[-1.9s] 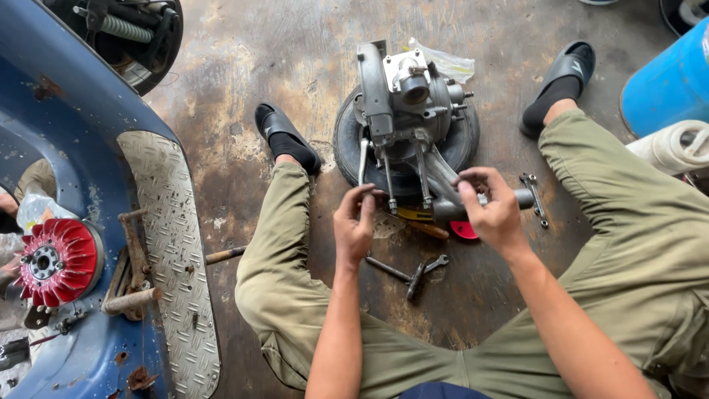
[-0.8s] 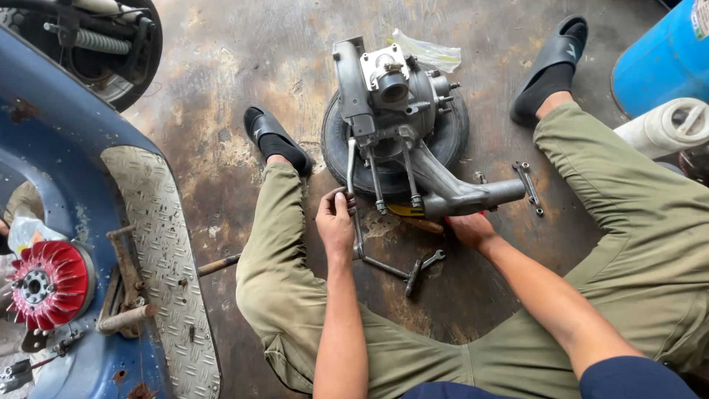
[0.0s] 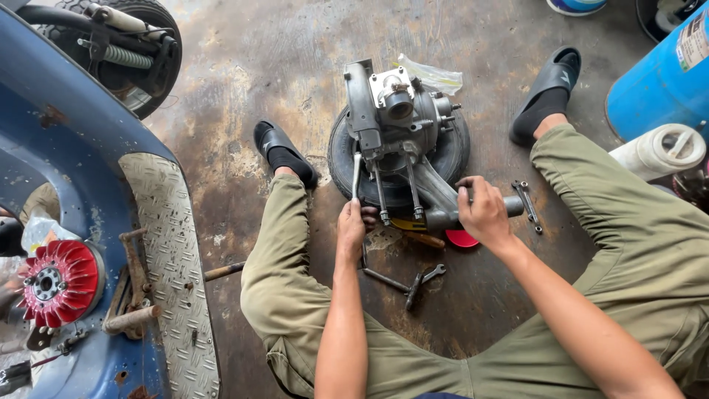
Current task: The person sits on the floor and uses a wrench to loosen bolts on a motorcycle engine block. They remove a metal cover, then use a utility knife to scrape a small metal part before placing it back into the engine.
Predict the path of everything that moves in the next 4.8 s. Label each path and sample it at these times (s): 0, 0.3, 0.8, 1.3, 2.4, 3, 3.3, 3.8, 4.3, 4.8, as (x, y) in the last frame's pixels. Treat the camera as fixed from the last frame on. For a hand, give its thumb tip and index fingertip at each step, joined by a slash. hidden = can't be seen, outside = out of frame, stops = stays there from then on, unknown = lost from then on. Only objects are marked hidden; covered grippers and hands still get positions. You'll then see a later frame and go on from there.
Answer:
silver engine block with kick-start lever: (397, 129) (401, 128) (408, 129) (406, 129) (403, 129) (404, 126) (412, 128) (395, 150) (404, 146) (406, 149)
left hand: (352, 199)/(365, 202) (356, 197)/(369, 202) (367, 203)/(382, 208) (367, 204)/(382, 208) (346, 85)/(355, 85) (352, 76)/(367, 88) (363, 76)/(369, 92) (334, 105)/(335, 131) (364, 92)/(361, 116) (364, 97)/(360, 116)
right hand: (461, 190)/(461, 185) (460, 184)/(461, 180) (475, 180)/(474, 175) (477, 180)/(477, 175) (419, 181)/(429, 194) (427, 173)/(434, 192) (448, 171)/(458, 192) (446, 178)/(463, 196) (458, 171)/(471, 189) (455, 168)/(461, 193)

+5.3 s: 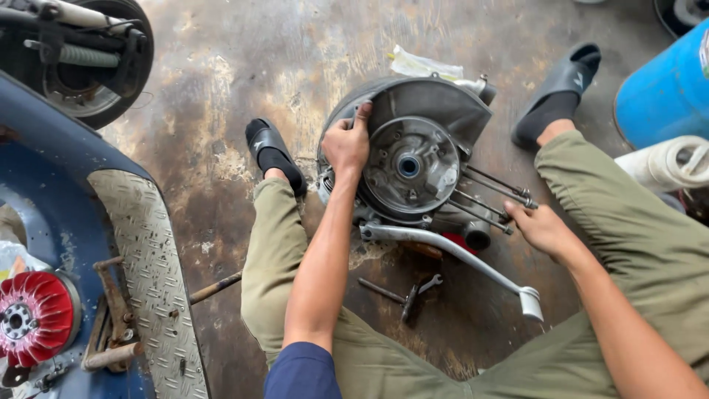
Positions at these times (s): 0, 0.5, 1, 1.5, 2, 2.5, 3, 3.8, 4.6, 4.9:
silver engine block with kick-start lever: (412, 162) (417, 161) (423, 156) (419, 155) (420, 157) (427, 165) (424, 158) (343, 146) (361, 138) (378, 123)
left hand: (367, 107)/(361, 128) (365, 118)/(367, 131) (363, 142)/(366, 123) (359, 142)/(364, 125) (356, 143)/(357, 127) (380, 113)/(375, 143) (379, 110)/(370, 140) (241, 125)/(273, 123) (291, 126)/(299, 145) (312, 104)/(321, 131)
right hand: (509, 204)/(525, 237) (513, 195)/(501, 185) (469, 209)/(455, 192) (465, 194)/(461, 189) (521, 178)/(515, 168) (481, 245)/(484, 241) (469, 217)/(477, 211) (433, 126)/(437, 119) (437, 119)/(441, 113) (463, 102)/(467, 96)

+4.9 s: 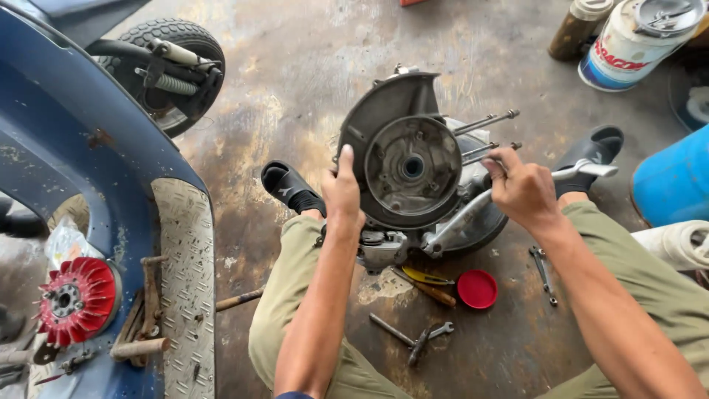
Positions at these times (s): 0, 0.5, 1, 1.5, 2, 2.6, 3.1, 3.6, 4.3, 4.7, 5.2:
silver engine block with kick-start lever: (408, 170) (398, 172) (420, 159) (416, 150) (410, 139) (413, 137) (408, 144) (409, 150) (409, 156) (407, 153) (406, 149)
left hand: (352, 145)/(355, 169) (319, 151)/(323, 173) (352, 144)/(367, 163) (345, 140)/(351, 145) (404, 176)/(358, 167) (393, 192)/(359, 164) (355, 146)/(334, 149) (357, 117)/(326, 108) (352, 117)/(348, 114) (349, 115)/(346, 113) (347, 110)/(345, 106)
right hand: (487, 163)/(492, 159) (488, 164)/(488, 161) (501, 146)/(503, 139) (493, 123)/(499, 126) (483, 105)/(491, 108) (487, 98)/(494, 102) (483, 106)/(490, 115) (486, 119)/(492, 123) (513, 191)/(516, 185) (481, 206)/(479, 205) (424, 239)/(429, 231)

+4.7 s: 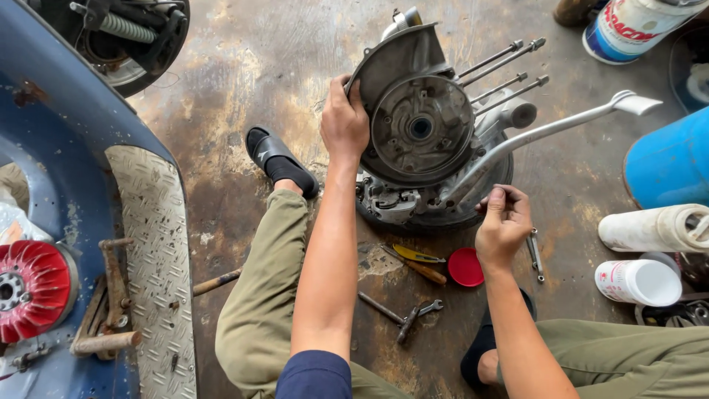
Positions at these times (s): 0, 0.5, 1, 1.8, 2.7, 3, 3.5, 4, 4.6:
silver engine block with kick-start lever: (420, 129) (418, 123) (421, 128) (426, 131) (424, 133) (429, 131) (426, 129) (425, 130) (435, 137)
red plastic lid: (465, 267) (465, 267) (465, 267) (465, 267) (465, 267) (465, 267) (485, 250) (500, 234) (498, 244)
yellow utility knife: (417, 255) (417, 255) (417, 255) (417, 255) (413, 242) (395, 248) (401, 254) stops
wooden-handled screwdriver: (427, 272) (427, 272) (427, 272) (423, 262) (416, 255) (401, 259) (426, 267) stops
left hand: (357, 82)/(352, 79) (355, 77)/(351, 72) (354, 88)/(352, 93) (356, 89)/(355, 85) (357, 90)/(353, 81) (359, 87)/(354, 74) (358, 85)/(355, 75) (358, 85)/(354, 77) (366, 93)/(362, 82)
right hand: (499, 189)/(497, 188) (434, 222)/(439, 214) (447, 256)/(446, 248) (433, 267)/(436, 263) (421, 262)/(428, 243) (412, 262)/(407, 246) (472, 270)/(475, 262) (489, 254)/(493, 247) (506, 197)/(513, 181)

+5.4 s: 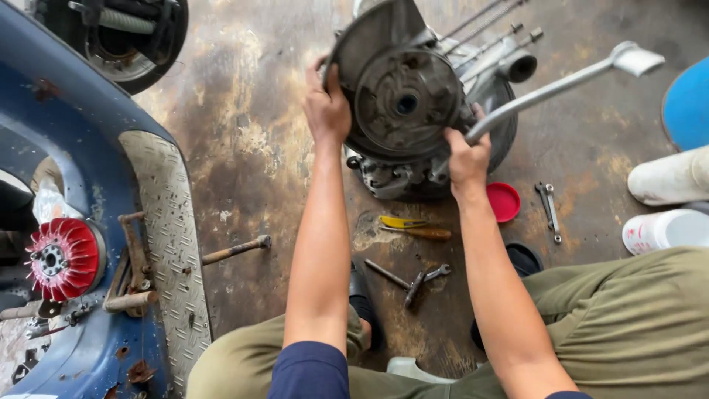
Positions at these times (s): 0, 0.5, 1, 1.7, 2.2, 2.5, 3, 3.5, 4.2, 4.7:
silver engine block with kick-start lever: (408, 104) (431, 93) (431, 100) (442, 99) (436, 113) stops
left hand: (333, 67)/(330, 57) (376, 53)/(363, 32) (385, 58)/(377, 36) (394, 70)/(361, 32) (325, 146)/(307, 114) (306, 205)/(295, 180) (230, 203)/(222, 182) (109, 240)/(107, 222) (189, 301)/(192, 302) (206, 302)/(197, 301)
right hand: (451, 132)/(472, 104) (474, 145)/(480, 117) (462, 141)/(467, 123) (475, 152)/(496, 143) (442, 172)/(440, 164) (407, 179)/(396, 173) (331, 176)/(325, 171) (278, 221)/(272, 216) (212, 285)/(207, 278) (261, 263)/(257, 256)

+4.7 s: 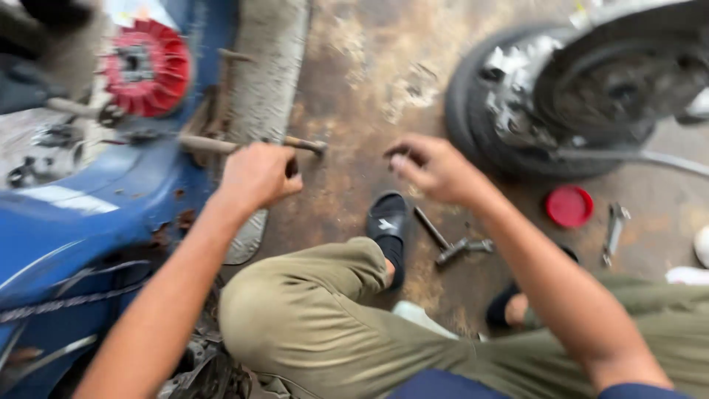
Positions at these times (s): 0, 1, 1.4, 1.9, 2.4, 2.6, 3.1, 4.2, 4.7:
yellow utility knife: (469, 188) (457, 188) (657, 191) (662, 260) (652, 253) (654, 256) (661, 249) (655, 250) (655, 251)
small metal pin: hidden (508, 138) (516, 166) (533, 198) stops
left hand: (298, 178)/(283, 175) (498, 149)/(498, 131) (512, 184)/(504, 165) (521, 213)/(519, 201) (520, 212)/(521, 196) (517, 209)/(518, 194) (524, 207)/(531, 191) stops
right hand: (395, 161)/(387, 153) (464, 203)/(471, 193) (606, 184)/(593, 163) (573, 232)/(617, 212) (568, 223)/(598, 200) (562, 225)/(587, 204) (565, 219)/(587, 202) stops

